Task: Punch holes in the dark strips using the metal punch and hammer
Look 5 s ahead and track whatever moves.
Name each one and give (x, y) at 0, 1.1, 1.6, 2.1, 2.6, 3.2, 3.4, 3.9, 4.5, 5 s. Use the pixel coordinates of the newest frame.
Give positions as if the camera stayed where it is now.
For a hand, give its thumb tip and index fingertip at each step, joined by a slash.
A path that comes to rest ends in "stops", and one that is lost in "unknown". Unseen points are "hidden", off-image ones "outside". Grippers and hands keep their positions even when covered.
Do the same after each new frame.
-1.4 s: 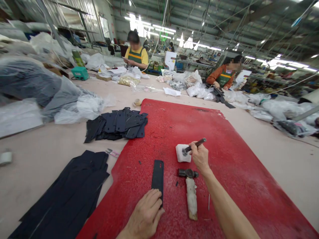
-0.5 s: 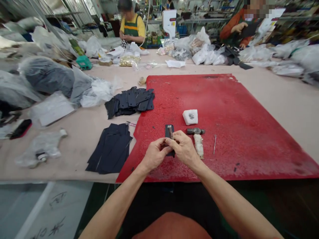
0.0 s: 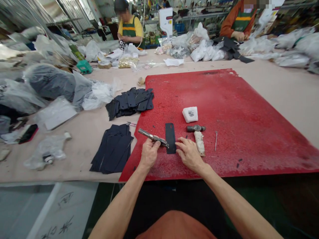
metal punch: (154, 137) (164, 143) (165, 145) (170, 144) (173, 143) stops
hammer with wrapped handle: (199, 137) (199, 137) (199, 137) (199, 137) (199, 137) (197, 136) (198, 138) (214, 128) (210, 129) (214, 125)
left hand: (161, 142)/(160, 140) (168, 146)/(171, 145) (169, 148)/(172, 146) (171, 148)/(174, 146) (173, 149)/(176, 148) (173, 150)/(175, 150) stops
right hand: (178, 149)/(174, 145) (178, 155)/(175, 149) (178, 154)/(175, 149) (179, 155)/(175, 148) (181, 154)/(178, 147) (193, 143)/(198, 140) (195, 143)/(197, 142) (212, 144)/(216, 124) (216, 158)/(221, 124) (211, 154)/(212, 122)

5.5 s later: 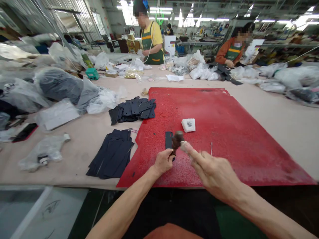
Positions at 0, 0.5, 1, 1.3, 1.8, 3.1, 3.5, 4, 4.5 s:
metal punch: (173, 152) (171, 148) (159, 142) (154, 146) (151, 151) (160, 155) (159, 155) (155, 153) (153, 151)
hammer with wrapped handle: (185, 146) (197, 147) (200, 151) stops
dark strip: hidden hidden hidden hidden hidden hidden (116, 159) (167, 141) (168, 162)
left hand: (172, 156)/(174, 156) (172, 155)/(174, 155) (165, 147)/(167, 146) (159, 150)/(160, 150) (156, 155)/(158, 156) (158, 163)/(160, 163) (159, 162)/(161, 161) (157, 157)/(161, 156) (158, 155)/(161, 154)
right hand: (203, 161)/(193, 142) (199, 153)/(199, 145) (176, 160)/(174, 153) (173, 156)/(175, 150) (169, 152)/(172, 149) (128, 149)/(124, 145) (127, 149)/(126, 150) (175, 152)/(171, 150) (166, 177)/(167, 171)

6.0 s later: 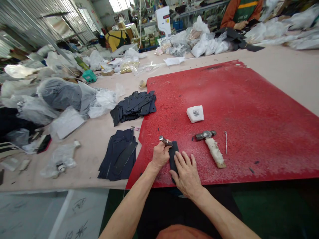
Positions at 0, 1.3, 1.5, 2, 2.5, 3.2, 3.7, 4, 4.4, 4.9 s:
hammer with wrapped handle: (212, 146) (212, 146) (212, 146) (212, 146) (212, 146) (212, 146) (212, 146) (210, 145) (210, 146) (199, 119)
right hand: (173, 170)/(174, 156) (168, 189)/(164, 171) (170, 188)/(165, 170) (169, 187)/(165, 169) (168, 189)/(165, 168) (168, 189)/(166, 168) (174, 183)/(170, 167) (209, 155)/(215, 146) (208, 153)/(210, 147) (199, 143)/(200, 110)

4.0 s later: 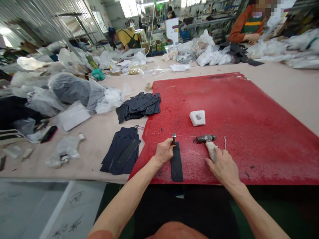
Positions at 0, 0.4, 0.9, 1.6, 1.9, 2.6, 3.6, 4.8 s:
metal punch: (174, 139) (175, 139) (174, 139) (175, 139) (173, 141) (173, 138) (161, 139) (166, 138)
hammer with wrapped handle: (210, 147) (211, 148) (205, 118) (186, 126) (178, 138) (203, 137) (208, 149) (208, 149)
dark strip: (176, 163) (176, 163) (176, 163) (176, 163) (176, 163) (176, 163) (179, 151) (181, 154)
right hand: (208, 157)/(215, 149) (208, 153)/(210, 149) (204, 137)/(207, 110) (199, 144)/(188, 120) (193, 149)/(185, 125) (206, 147)/(207, 136) (176, 167)/(176, 148) (179, 142)/(176, 141)

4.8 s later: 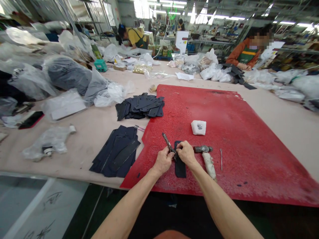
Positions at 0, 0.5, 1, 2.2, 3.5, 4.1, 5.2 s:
metal punch: (168, 143) (168, 143) (168, 146) (167, 150) (174, 154) (176, 153) (178, 153)
dark strip: (180, 161) (180, 163) (180, 157) (180, 150) stops
left hand: (172, 153)/(174, 154) (172, 154)/(174, 152) (173, 153)/(175, 153) (172, 156)/(176, 156) (175, 159)/(179, 157) (176, 159)/(180, 158) (178, 159)/(181, 158)
right hand: (179, 149)/(177, 148) (178, 150)/(175, 146) (185, 167)/(182, 156) (183, 165)/(182, 154) stops

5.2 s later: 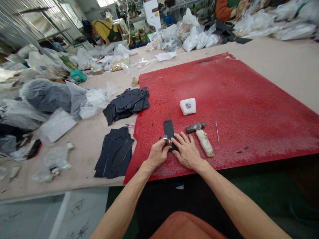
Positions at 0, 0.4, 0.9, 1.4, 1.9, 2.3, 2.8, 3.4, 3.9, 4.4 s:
metal punch: (167, 140) (166, 140) (167, 141) (166, 139) (155, 138) (158, 139) (164, 143) (165, 142) (170, 139) (170, 140)
left hand: (169, 146)/(172, 144) (169, 146)/(172, 142) (170, 146)/(172, 143) (169, 145)/(171, 142) (162, 141)/(165, 140) (165, 144)/(169, 142) (167, 146)/(170, 143) stops

